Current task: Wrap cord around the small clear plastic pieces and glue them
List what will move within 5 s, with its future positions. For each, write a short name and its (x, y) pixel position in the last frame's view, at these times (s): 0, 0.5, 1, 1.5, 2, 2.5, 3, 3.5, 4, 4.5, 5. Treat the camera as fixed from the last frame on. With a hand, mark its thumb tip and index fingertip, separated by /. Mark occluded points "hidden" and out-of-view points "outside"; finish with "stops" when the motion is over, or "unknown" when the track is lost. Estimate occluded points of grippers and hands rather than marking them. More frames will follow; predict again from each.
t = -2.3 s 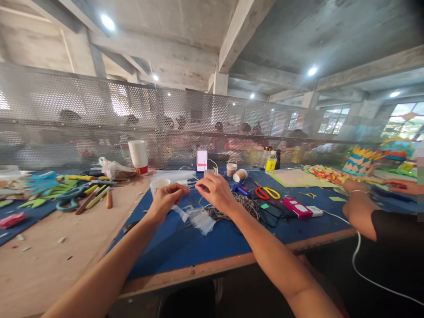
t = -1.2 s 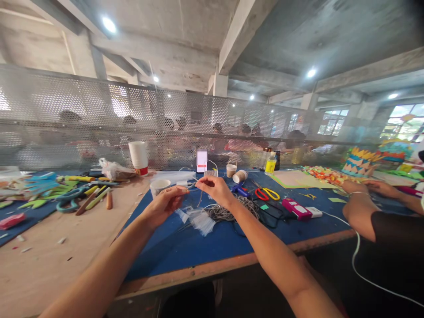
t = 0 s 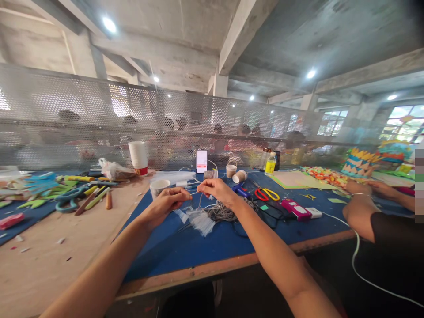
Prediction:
left hand: (190, 196)/(190, 201) (186, 190)/(187, 192) (189, 193)/(189, 195) (191, 196)/(190, 200) (186, 190)/(188, 192) (188, 192)/(188, 195) (191, 196)/(191, 201) (187, 190)/(187, 193) (187, 194)/(189, 195) (191, 198)/(191, 201) (187, 190)/(187, 194)

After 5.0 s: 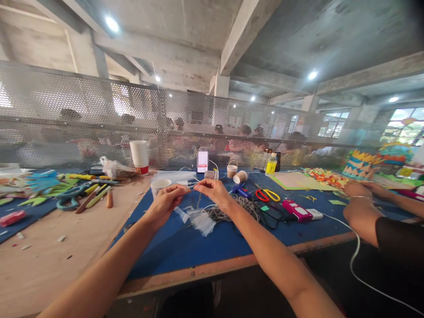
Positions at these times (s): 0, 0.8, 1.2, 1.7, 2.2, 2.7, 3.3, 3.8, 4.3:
thin grey cord: (193, 187) (195, 190) (198, 195) (193, 187) stops
small clear plastic piece: (190, 189) (191, 191) (194, 197) (189, 188) (189, 186) (192, 187) stops
left hand: (189, 190)/(188, 193) (190, 195)/(191, 197) (194, 197)/(193, 201) (188, 189)/(189, 192) (187, 191)/(190, 191) (192, 191)/(194, 191) (194, 192)/(192, 194) (196, 193)/(196, 194) (193, 191)/(192, 192)

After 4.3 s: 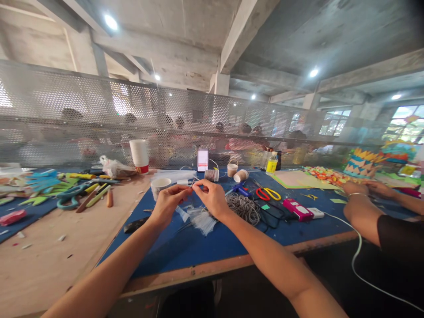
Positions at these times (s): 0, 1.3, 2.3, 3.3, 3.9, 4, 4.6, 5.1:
thin grey cord: (193, 186) (193, 188) (193, 189) (197, 195) (192, 191) (192, 191) (195, 192) (191, 187)
small clear plastic piece: (191, 188) (191, 189) (191, 190) (195, 197) (190, 191) (190, 191) (193, 194) (189, 188)
left hand: (193, 190)/(192, 191) (191, 190)/(190, 191) (191, 192)/(190, 193) (195, 199)/(194, 201) (190, 192)/(190, 193) (190, 193)/(191, 195) (193, 195)/(193, 197) (191, 190)/(191, 191)

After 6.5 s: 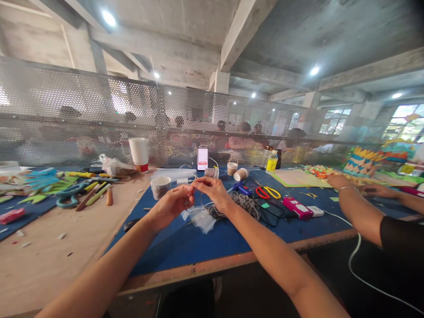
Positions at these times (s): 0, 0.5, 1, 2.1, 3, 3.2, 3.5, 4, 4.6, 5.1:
thin grey cord: (193, 186) (195, 186) (194, 186) (195, 195) (193, 190) (195, 195) (195, 194) (191, 190) (195, 192) (191, 191)
small clear plastic piece: (192, 187) (194, 188) (193, 188) (193, 196) (191, 191) (193, 196) (193, 195) (189, 190) (193, 193) (190, 191)
left hand: (192, 189)/(194, 191) (193, 191)/(195, 189) (193, 190)/(194, 189) (193, 198)/(194, 201) (189, 195)/(191, 197) (193, 198)/(194, 201) (193, 194)/(194, 197) (190, 192)/(191, 194) (193, 193)/(195, 195) (189, 194)/(190, 195)
right hand: (195, 184)/(193, 184) (196, 182)/(194, 182) (195, 183)/(194, 183) (194, 193)/(195, 193) (194, 191)/(194, 191) (195, 194)/(196, 194) (195, 191)/(194, 192) (193, 193)/(193, 193) (194, 190)/(194, 192) (192, 194)/(191, 194)

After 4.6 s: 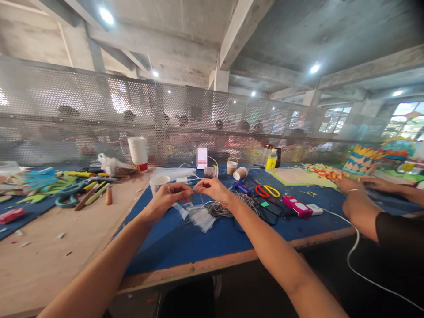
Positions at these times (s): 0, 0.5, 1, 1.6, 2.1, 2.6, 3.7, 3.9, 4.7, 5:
right hand: (193, 189)/(193, 191) (191, 193)/(190, 193) (193, 191)/(194, 191) (191, 194)/(190, 194) (195, 191)/(195, 192) (191, 190)/(191, 193) (196, 182)/(196, 187) (196, 183)/(196, 186) (197, 180)/(197, 184) (198, 179)/(199, 183)

